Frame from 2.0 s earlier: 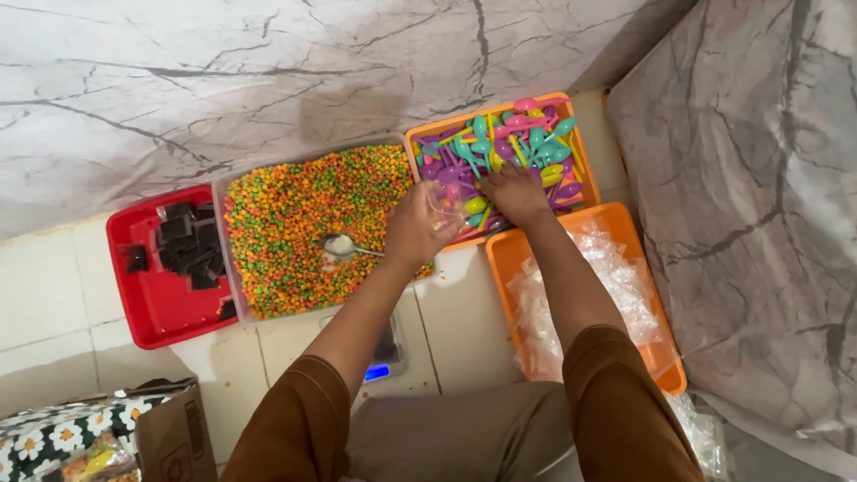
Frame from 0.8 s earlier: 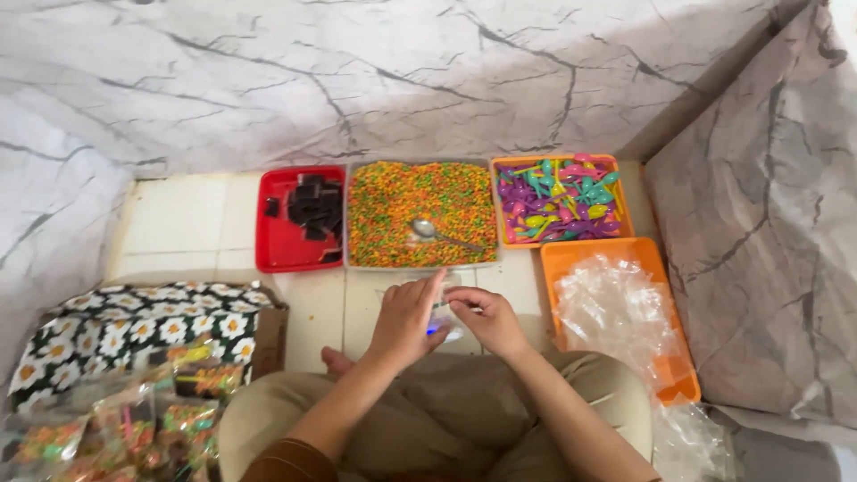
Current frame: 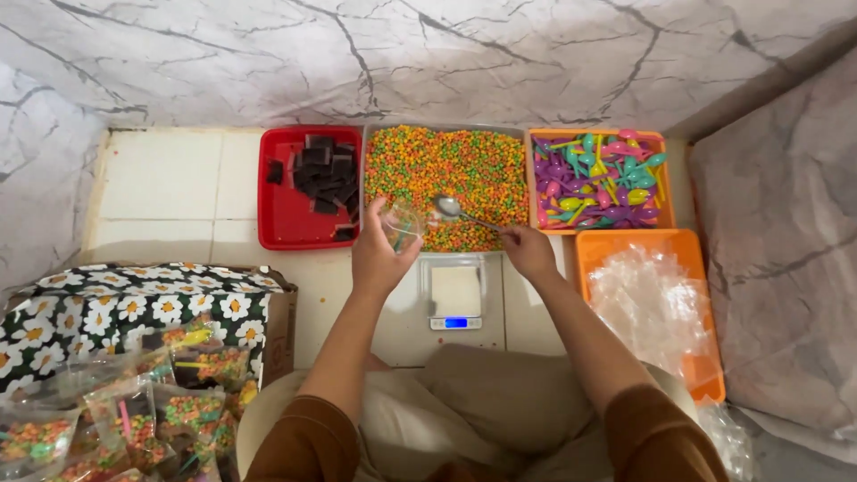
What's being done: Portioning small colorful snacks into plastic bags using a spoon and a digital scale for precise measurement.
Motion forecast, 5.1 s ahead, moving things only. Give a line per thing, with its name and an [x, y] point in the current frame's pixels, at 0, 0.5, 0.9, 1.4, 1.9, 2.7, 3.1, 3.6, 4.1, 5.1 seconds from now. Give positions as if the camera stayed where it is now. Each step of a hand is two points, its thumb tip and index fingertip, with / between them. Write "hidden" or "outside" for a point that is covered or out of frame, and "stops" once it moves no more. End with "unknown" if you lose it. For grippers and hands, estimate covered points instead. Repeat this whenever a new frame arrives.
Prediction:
clear zip pouch: [400, 226] [385, 216] [385, 215] [398, 223] [412, 220] [409, 219] [411, 219] [412, 217] stops
teal plastic spoon: [399, 240] [385, 228] [386, 228] hidden hidden hidden hidden hidden hidden hidden
metal spoon: [465, 214] [461, 212] [445, 206] [448, 200] [438, 193] [472, 230] [471, 199] [457, 172] [460, 221] [445, 183]
left hand: [422, 245]/[382, 198] [394, 222]/[370, 188] [398, 225]/[369, 192] [413, 234]/[383, 196] [435, 235]/[396, 190] [429, 233]/[394, 191] [431, 238]/[398, 193] [431, 230]/[397, 190] [433, 234]/[397, 195] [434, 230]/[400, 189]
right hand: [504, 239]/[501, 234] [492, 231]/[497, 224] [462, 196]/[456, 192] [491, 190]/[481, 190] [456, 182]/[448, 182] [499, 222]/[489, 221] [513, 190]/[502, 190] [499, 169]/[488, 167] [489, 218]/[480, 217] [481, 176]/[472, 174]

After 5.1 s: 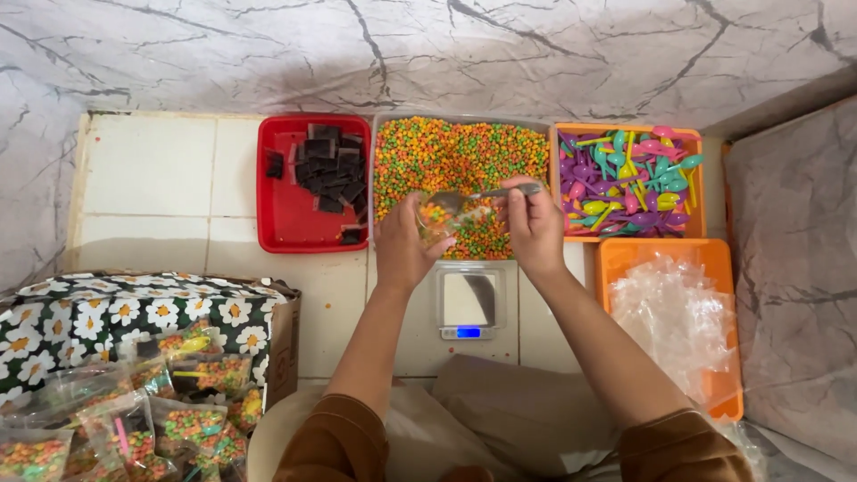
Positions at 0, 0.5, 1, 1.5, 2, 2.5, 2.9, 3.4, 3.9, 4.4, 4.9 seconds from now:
clear zip pouch: [435, 221] [430, 219] [432, 223] [437, 226] [427, 213] [489, 355] [493, 381] [494, 363] [450, 299] stops
teal plastic spoon: hidden hidden hidden hidden hidden [482, 391] [469, 358] [457, 328] [449, 307] stops
metal spoon: [475, 195] [499, 230] [496, 230] [476, 205] [497, 238] [481, 224] stops
left hand: [454, 240]/[418, 192] [457, 236]/[416, 192] [457, 240]/[418, 195] [462, 245]/[423, 194] [448, 242]/[428, 186] [501, 450]/[524, 302] outside/[528, 425] [504, 459]/[496, 422] [423, 303]/[422, 297] [410, 282]/[391, 276] [354, 292]/[350, 282]
right hand: [517, 189]/[505, 184] [534, 227]/[524, 225] [540, 226]/[531, 223] [519, 204]/[508, 198] [533, 250]/[542, 243] [531, 390]/[519, 344] [550, 427]/[558, 420] [530, 406]/[533, 402] [536, 318]/[542, 297] [540, 301]/[539, 287] [550, 317]/[548, 305]

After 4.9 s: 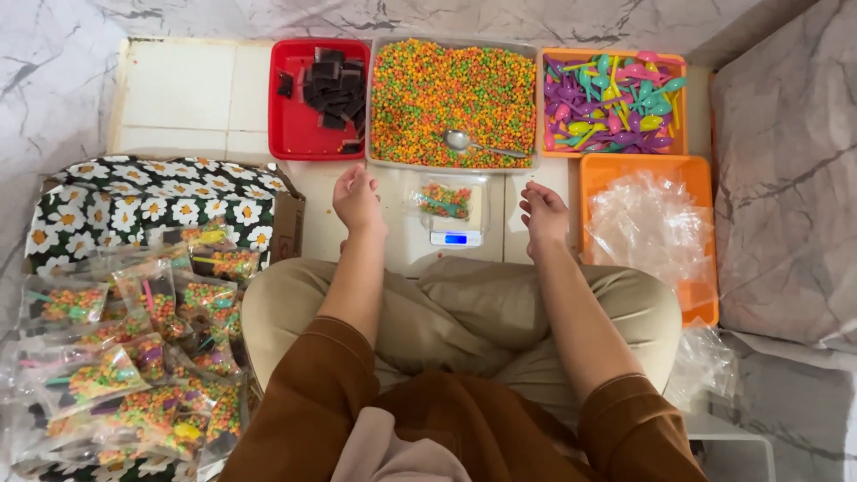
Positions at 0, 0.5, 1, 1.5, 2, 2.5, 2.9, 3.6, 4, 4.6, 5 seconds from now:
clear zip pouch: [443, 202] [443, 202] [443, 202] [449, 182] [420, 187] [387, 122] [380, 112] [416, 152] [472, 197] [506, 247] [515, 237]
teal plastic spoon: [443, 206] [443, 206] [443, 206] [449, 189] hidden hidden hidden hidden hidden hidden hidden
dark chocolate sachet: hidden hidden hidden hidden hidden hidden [346, 110] [401, 142] [464, 206] [504, 250] [520, 242]
left hand: [362, 170]/[358, 166] [361, 182]/[355, 186] [415, 191]/[398, 195] [430, 185]/[429, 183] [382, 199]/[368, 179] [342, 130]/[340, 123] [360, 134]/[355, 114] [388, 150]/[388, 139] [460, 203]/[460, 192] [496, 243]/[501, 215] [538, 285]/[510, 207]
right hand: [529, 194]/[528, 185] [535, 201]/[532, 193] [518, 190]/[514, 185] [468, 207]/[484, 173] [404, 204]/[414, 157] [365, 134]/[382, 108] [360, 119]/[374, 97] [400, 159]/[411, 132] [458, 203]/[466, 173] [492, 239]/[506, 219] [492, 236]/[522, 203]

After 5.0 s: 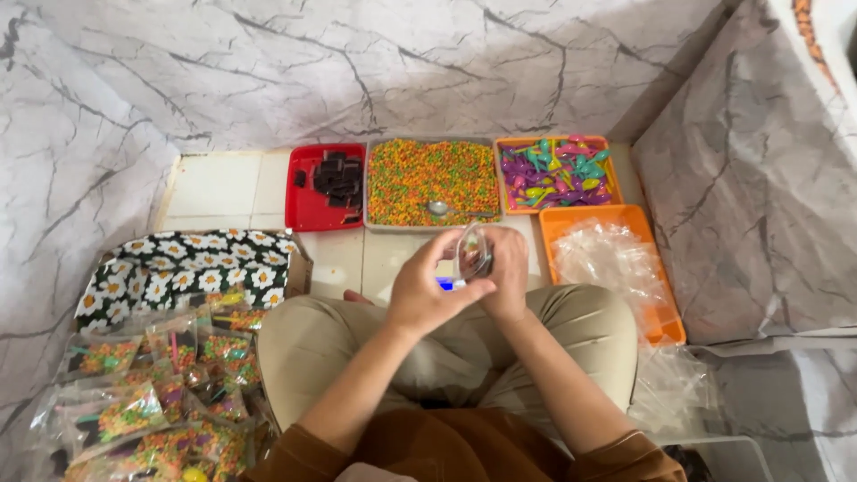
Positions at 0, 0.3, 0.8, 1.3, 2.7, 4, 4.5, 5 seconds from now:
clear zip pouch: [473, 254] [470, 262] [460, 294] [452, 294] [442, 292] stops
dark chocolate sachet: [478, 260] [474, 264] [452, 288] [448, 293] [438, 288] stops
left hand: [495, 289]/[465, 230] [455, 262]/[454, 250] [446, 254]/[444, 248] [450, 262]/[445, 250] [440, 254]/[442, 249] stops
right hand: [456, 260]/[477, 231] [446, 291]/[472, 224] [476, 253]/[476, 248] [467, 255]/[466, 248] [464, 256]/[463, 246] stops

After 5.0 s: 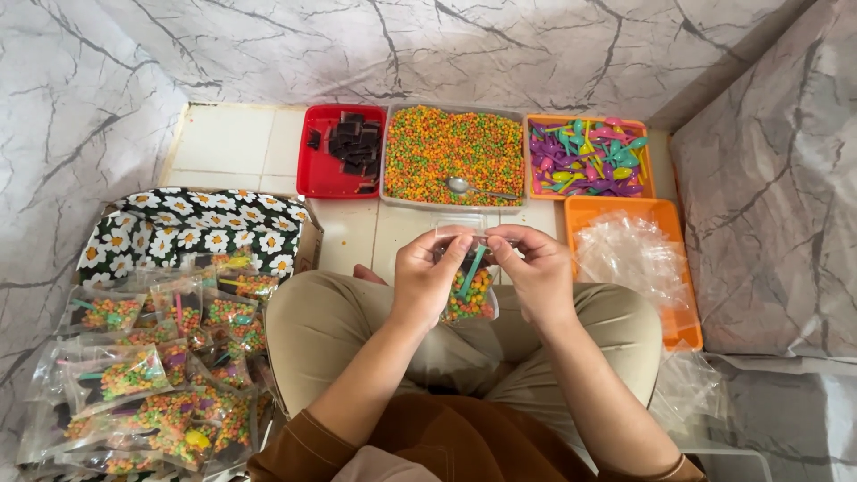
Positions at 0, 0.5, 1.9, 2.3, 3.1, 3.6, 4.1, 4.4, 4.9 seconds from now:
clear zip pouch: [470, 278] [469, 279] [466, 271] [442, 252] [116, 294] [127, 288] hidden hidden hidden
teal plastic spoon: [470, 273] [470, 273] [467, 275] [327, 285] [113, 300] [122, 290] hidden hidden hidden
left hand: [469, 242]/[471, 233] [470, 240]/[474, 232] [457, 261]/[458, 252] [415, 257]/[416, 250] [74, 310]/[72, 307] [85, 285]/[63, 283] [402, 219]/[399, 209] [425, 252]/[423, 245] [421, 247]/[419, 241]
right hand: [492, 240]/[491, 231] [492, 242]/[492, 231] [484, 249]/[482, 245] [462, 251]/[458, 233] [531, 223]/[533, 214] [543, 226]/[546, 222] [580, 242]/[580, 236] [683, 297]/[682, 293] [599, 270]/[626, 261]

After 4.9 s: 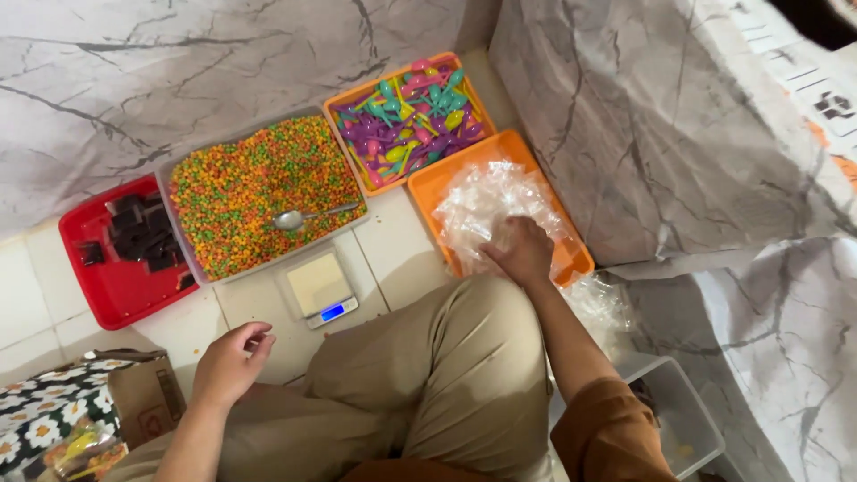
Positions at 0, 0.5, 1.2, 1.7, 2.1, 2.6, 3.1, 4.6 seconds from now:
clear zip pouch: hidden [501, 217] [383, 337] [332, 366] [335, 369] [365, 298] [362, 181] [283, 255]
left hand: [269, 342]/[268, 330] [281, 326]/[280, 312] [409, 389]/[366, 297] [355, 389]/[312, 337] [326, 382]/[299, 343] [388, 323]/[368, 267] [377, 197]/[345, 161] [314, 256]/[266, 227]
right hand: [484, 249]/[508, 223] [482, 234]/[520, 184] [382, 375]/[384, 287] [340, 381]/[320, 379] [362, 388]/[351, 351] [380, 303]/[372, 287] [430, 165]/[430, 165] [373, 229]/[370, 213]

